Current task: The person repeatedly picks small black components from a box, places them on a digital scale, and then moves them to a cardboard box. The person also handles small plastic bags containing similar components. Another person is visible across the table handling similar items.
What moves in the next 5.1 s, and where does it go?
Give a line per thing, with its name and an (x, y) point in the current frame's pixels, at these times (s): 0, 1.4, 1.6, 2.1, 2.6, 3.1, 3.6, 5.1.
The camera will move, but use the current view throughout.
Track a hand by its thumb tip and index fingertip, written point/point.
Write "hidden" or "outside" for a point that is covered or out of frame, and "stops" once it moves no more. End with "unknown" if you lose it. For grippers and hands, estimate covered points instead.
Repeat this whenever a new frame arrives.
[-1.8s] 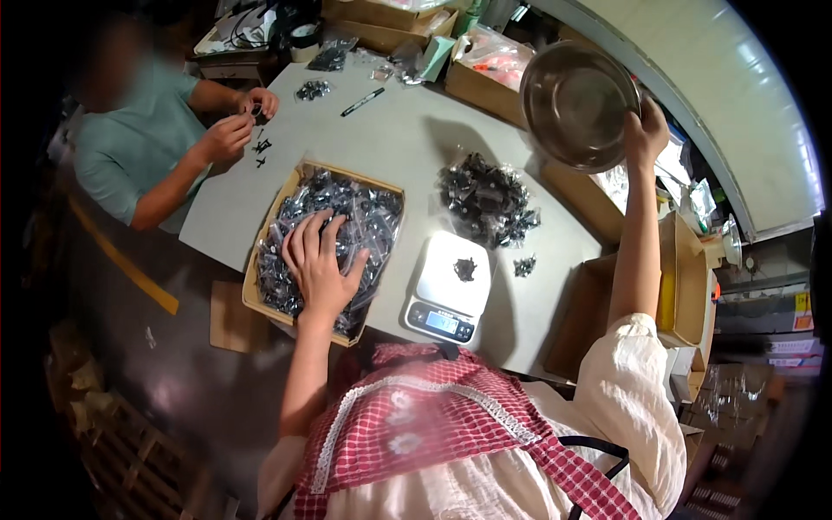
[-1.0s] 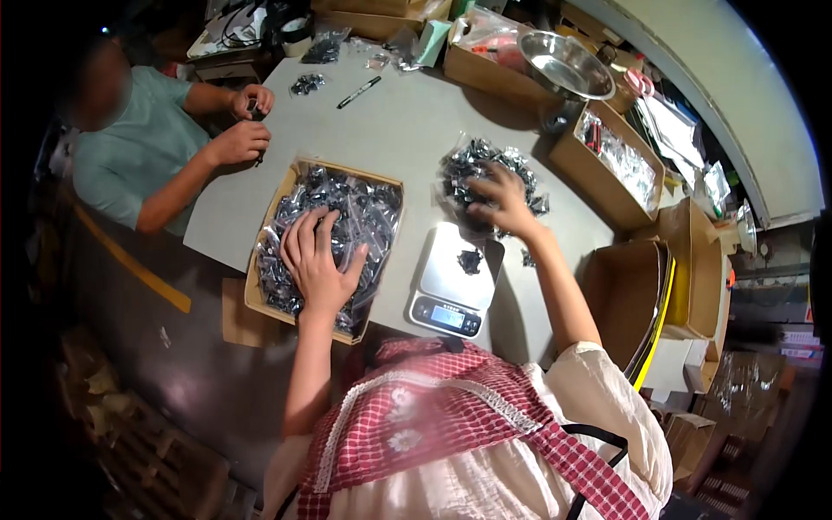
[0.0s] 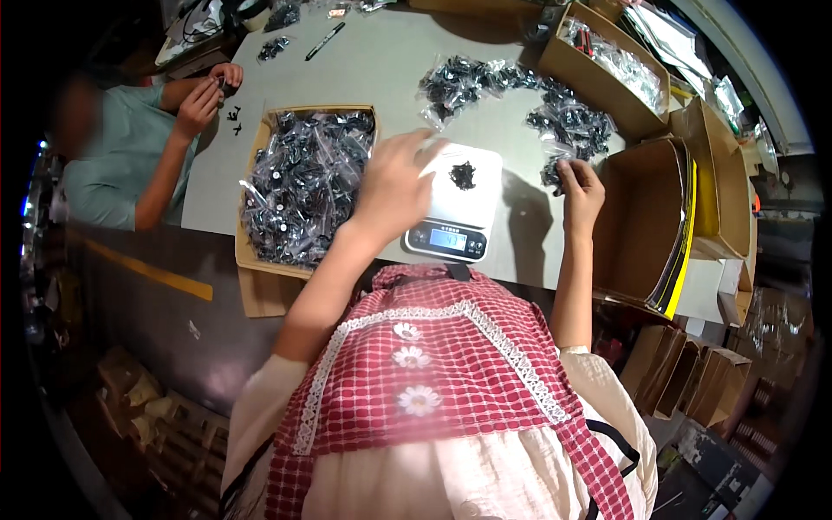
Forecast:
small bag of black parts: (462, 175) (467, 172) (469, 173) (473, 176) (450, 193) (450, 193) (448, 193) hidden
small bag of black parts: (555, 173) (492, 183) (514, 206) (538, 204) (531, 197) (534, 207) (516, 193) (483, 190)
left hand: (430, 177)/(443, 152) (469, 167)/(464, 156) (495, 174)/(501, 165) (474, 184)/(469, 167) (453, 158)/(440, 145) (448, 165)/(444, 146) (443, 197)/(438, 171) (441, 184)/(449, 160)
right hand: (560, 164)/(559, 163) (520, 174)/(505, 173) (520, 183)/(509, 180) (546, 194)/(543, 179) (561, 179)/(535, 176) (571, 189)/(546, 186) (544, 176)/(523, 172) (535, 177)/(541, 162)

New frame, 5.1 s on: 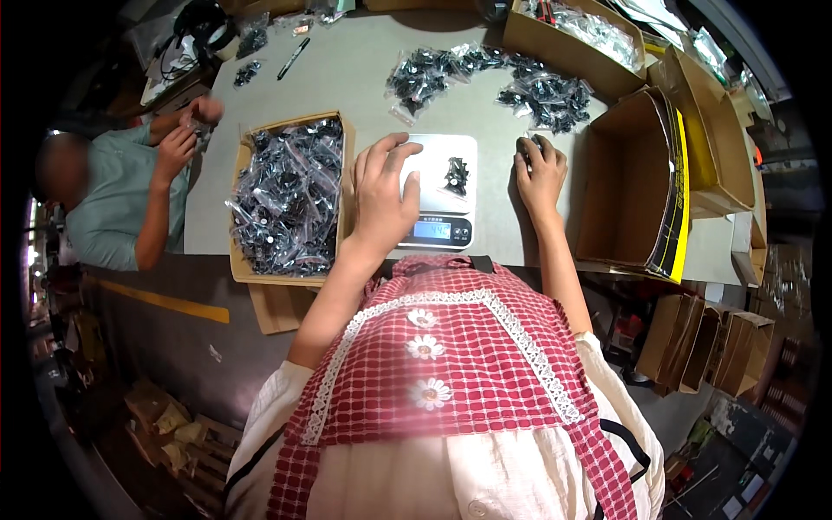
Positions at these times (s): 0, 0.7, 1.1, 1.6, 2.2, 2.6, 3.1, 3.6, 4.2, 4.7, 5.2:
small bag of black parts: (456, 175) (321, 90) (268, 65) (257, 115) stops
small bag of black parts: (530, 147) (534, 149) (531, 151) (535, 154) (421, 177) (421, 177) (421, 177) (428, 177) (402, 189) hidden hidden
small bag of black parts: hidden hidden hidden hidden hidden hidden (539, 149) (474, 155) (445, 176) (449, 175) hidden
small bag of black parts: hidden hidden hidden hidden hidden hidden hidden hidden hidden (527, 139) (444, 164)
left hand: (413, 176)/(417, 151) (445, 187)/(460, 170) (275, 71)/(262, 71) (234, 123)/(221, 112) (260, 186)/(262, 174) (338, 200)/(346, 188) (416, 185)/(409, 148) (424, 186)/(418, 157) (411, 166)/(414, 167) (450, 184)/(444, 159) (282, 168)/(278, 164)
right hand: (519, 157)/(523, 140) (526, 160)/(528, 145) (531, 161)/(531, 146) (546, 170)/(545, 148) (462, 115)/(460, 84) (467, 107)/(466, 89) (536, 124)/(542, 126) (481, 141)/(474, 143) (494, 127)/(500, 118) (537, 130)/(535, 129) (504, 120)/(514, 101)

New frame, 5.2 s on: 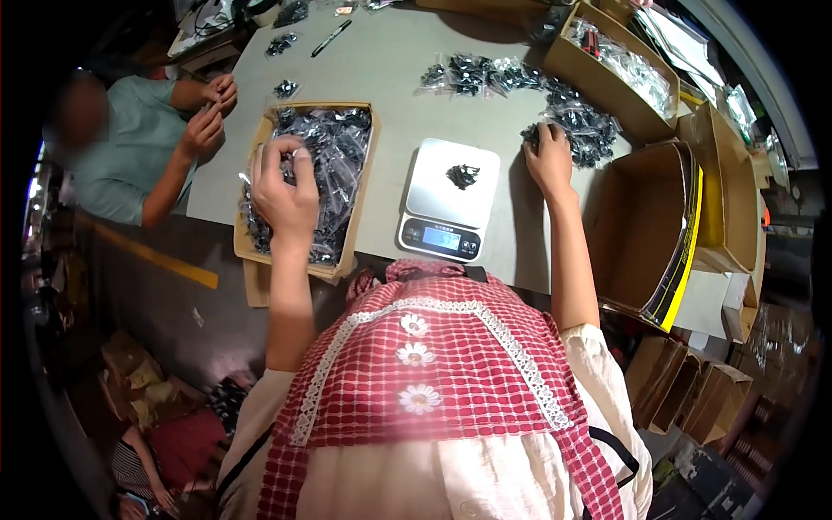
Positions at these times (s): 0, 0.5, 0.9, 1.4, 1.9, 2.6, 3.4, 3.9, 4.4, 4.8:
small bag of black parts: (534, 135) (557, 177) (498, 177) (471, 174) (471, 174) hidden hidden hidden hidden hidden
small bag of black parts: hidden hidden hidden hidden (539, 105) (465, 163) (438, 149) (418, 139) hidden hidden
small bag of black parts: hidden hidden hidden hidden hidden hidden (535, 193) (473, 174) (473, 174) (481, 171)
small bag of black parts: hidden hidden hidden hidden hidden hidden (574, 198) (574, 198) (561, 209) (565, 205)
left hand: (305, 151)/(301, 147) (436, 158)/(431, 124) (456, 185)/(448, 159) (306, 176)/(286, 146) (433, 183)/(448, 156) (297, 162)/(298, 130) (476, 169)/(492, 143) (411, 152)/(417, 126) (349, 121)/(344, 99) (472, 184)/(486, 152)
right hand: (529, 141)/(542, 124) (546, 174)/(558, 177) (507, 174)/(512, 168) (443, 89)/(435, 65) (525, 106)/(530, 99) (543, 154)/(551, 129) (544, 205)/(544, 186) (530, 190)/(543, 161) (556, 214)/(569, 208) (556, 206)/(566, 199)

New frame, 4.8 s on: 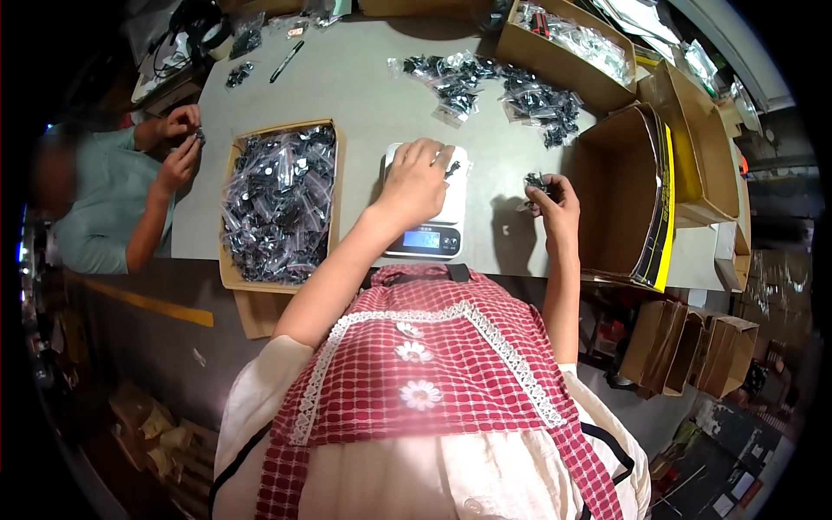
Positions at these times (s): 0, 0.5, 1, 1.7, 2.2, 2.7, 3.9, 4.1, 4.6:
small bag of black parts: (449, 166) (347, 135) hidden hidden hidden hidden hidden hidden hidden
small bag of black parts: (537, 186) (436, 190) (436, 190) (423, 189) hidden hidden hidden hidden hidden
small bag of black parts: hidden hidden (544, 161) (470, 181) (452, 184) (452, 184) (436, 180) stops
small bag of black parts: hidden hidden hidden hidden hidden (548, 167) (537, 204) (535, 205) (441, 181)
left hand: (443, 182)/(451, 147) (343, 147)/(339, 130) (316, 164)/(312, 138) (412, 193)/(424, 169) (258, 192)/(250, 152) (420, 187)/(435, 155) (420, 167)/(420, 160) (438, 171)/(448, 152) (437, 180)/(446, 144)
right hand: (529, 189)/(538, 180) (521, 138)/(543, 117) (541, 160)/(543, 154) (494, 172)/(491, 152) (517, 124)/(521, 103) (544, 173)/(559, 159) (541, 207)/(545, 193) (547, 218)/(551, 190) (552, 207)/(560, 188)

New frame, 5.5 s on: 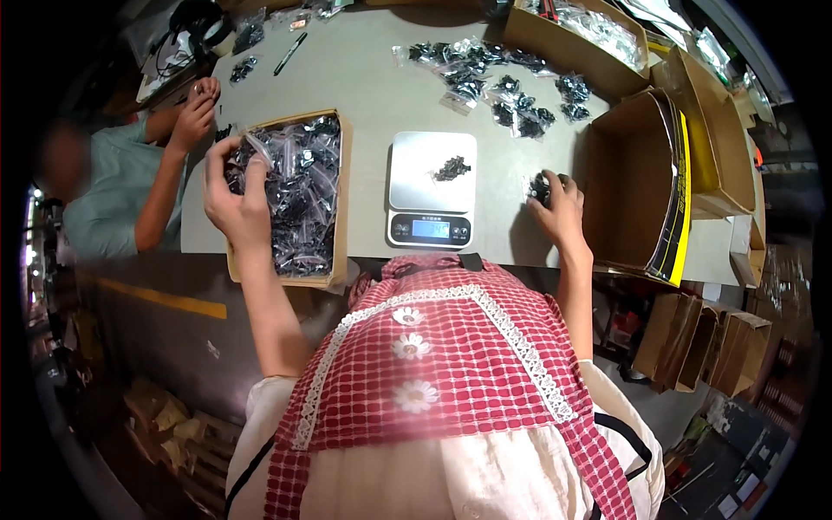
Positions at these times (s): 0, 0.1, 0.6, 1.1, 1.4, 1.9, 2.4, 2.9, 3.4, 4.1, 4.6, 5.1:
small bag of black parts: (452, 169) (452, 169) (452, 169) (418, 155) hidden hidden hidden hidden hidden hidden hidden hidden
small bag of black parts: (541, 188) (538, 193) (550, 190) (463, 169) (463, 169) (463, 169) (450, 163) hidden hidden hidden hidden hidden
small bag of black parts: hidden hidden hidden hidden (524, 118) (548, 170) (513, 182) (465, 183) (465, 183) hidden hidden hidden
small bag of black parts: hidden hidden hidden hidden hidden hidden hidden (526, 164) (547, 169) (449, 168) stops
left hand: (254, 156)/(244, 142) (272, 167)/(270, 146) (402, 157)/(409, 122) (414, 165)/(416, 145) (248, 164)/(251, 134) (400, 156)/(402, 131) (444, 173)/(447, 154) (273, 171)/(241, 148) (454, 178)/(476, 142) (290, 165)/(287, 133) (295, 134)/(290, 125) (330, 223)/(312, 185)
right hand: (534, 202)/(546, 172) (533, 204)/(542, 178) (549, 190)/(551, 182) (487, 162)/(497, 144) (513, 132)/(529, 102) (532, 161)/(535, 174) (504, 173)/(498, 171) (518, 146)/(515, 137) (543, 168)/(546, 145) (505, 156)/(510, 135) (528, 155)/(521, 144) (492, 117)/(499, 85)

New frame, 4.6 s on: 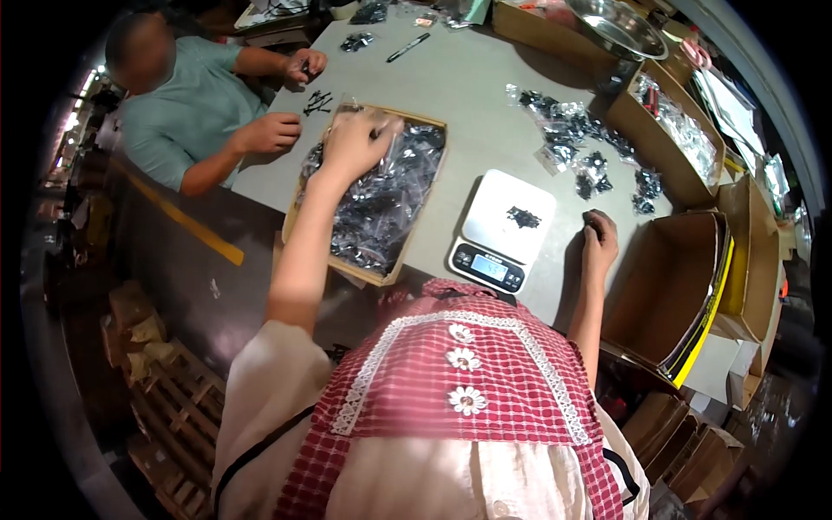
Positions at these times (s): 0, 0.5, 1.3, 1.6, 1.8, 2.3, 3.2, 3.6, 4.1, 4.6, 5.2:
small bag of black parts: (523, 217) (523, 217) (510, 212) (457, 208) (461, 213) hidden hidden hidden hidden hidden hidden
small bag of black parts: (591, 175) (590, 167) (588, 217) (527, 212) (527, 212) (530, 216) (540, 238) (539, 237) (408, 155) hidden hidden
small bag of black parts: hidden hidden hidden (590, 234) (592, 248) (599, 246) (599, 279) (614, 267) (504, 206) (504, 206) (494, 197)
small bag of black parts: hidden hidden hidden hidden hidden (644, 205) (644, 205) (644, 205) (644, 205) (608, 203) (526, 220)
left hand: (397, 129)/(394, 118) (405, 227)/(402, 185) (506, 214)/(516, 197) (449, 175)/(477, 176) (467, 182)/(474, 205) (519, 222)/(543, 198) (513, 223)/(531, 202) (527, 243)/(544, 226) (389, 171)/(393, 153) (369, 169)/(372, 149) (484, 201)/(490, 184)
right hand: (590, 229)/(588, 217) (570, 183)/(587, 155) (580, 224)/(585, 200) (582, 249)/(589, 213) (586, 257)/(600, 241) (592, 248)/(601, 233) (599, 274)/(602, 266) (616, 264)/(619, 256) (619, 191)/(644, 175) (603, 209)/(614, 196) (579, 217)/(589, 200)

